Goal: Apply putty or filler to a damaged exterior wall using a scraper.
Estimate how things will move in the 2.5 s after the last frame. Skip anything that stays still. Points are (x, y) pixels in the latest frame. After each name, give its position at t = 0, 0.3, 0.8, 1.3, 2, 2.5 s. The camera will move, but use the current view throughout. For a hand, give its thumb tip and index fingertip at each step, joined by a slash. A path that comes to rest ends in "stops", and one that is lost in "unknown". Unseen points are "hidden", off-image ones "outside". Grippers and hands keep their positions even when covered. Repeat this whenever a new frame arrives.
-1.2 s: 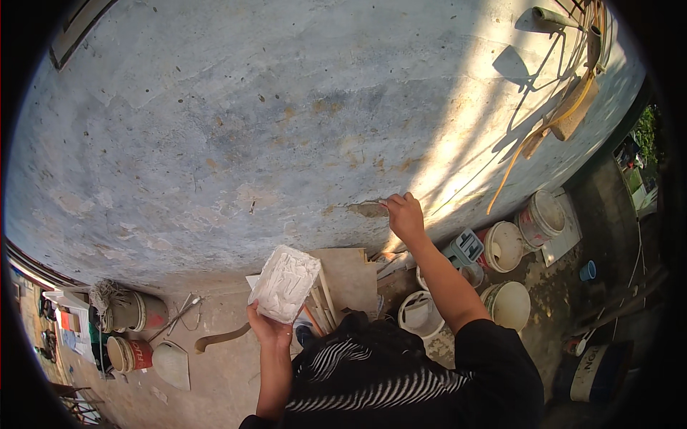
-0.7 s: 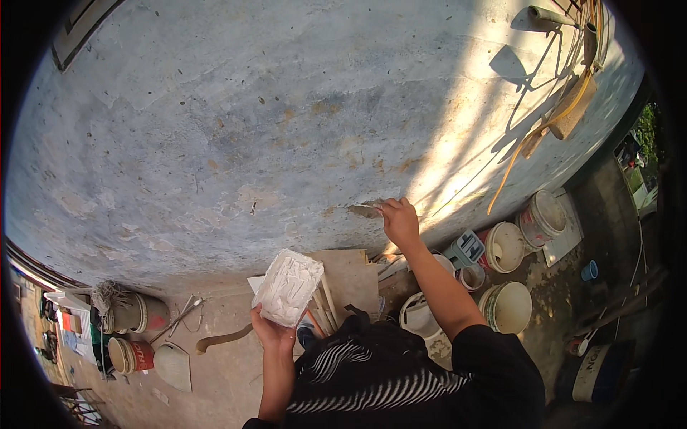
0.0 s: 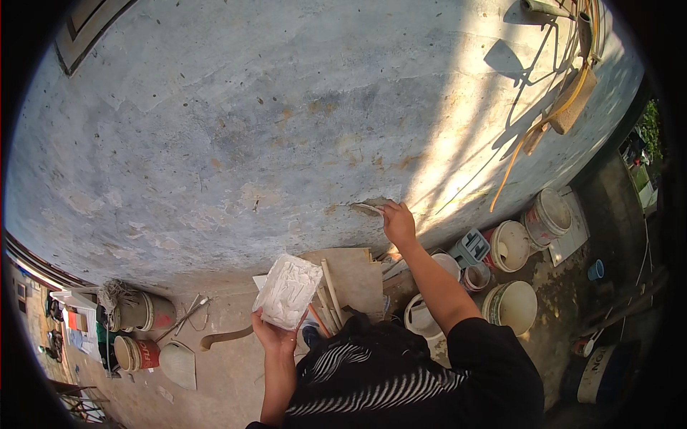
white rectangular putty tub: (288, 292) (294, 295) (295, 297) (309, 294) (302, 291) (290, 295)
metal putty scraper: (372, 208) (380, 209) (387, 206) (388, 206) (375, 200) (368, 206)
left hand: (259, 308)/(275, 290) (265, 311)/(281, 291) (268, 315)/(282, 296) (281, 311)/(295, 292) (274, 309)/(288, 291) (264, 313)/(277, 295)
right hand: (383, 213)/(381, 211) (392, 212)/(390, 210) (398, 209)/(396, 206) (399, 209)/(398, 207) (383, 202)/(383, 201) (380, 206)/(378, 204)

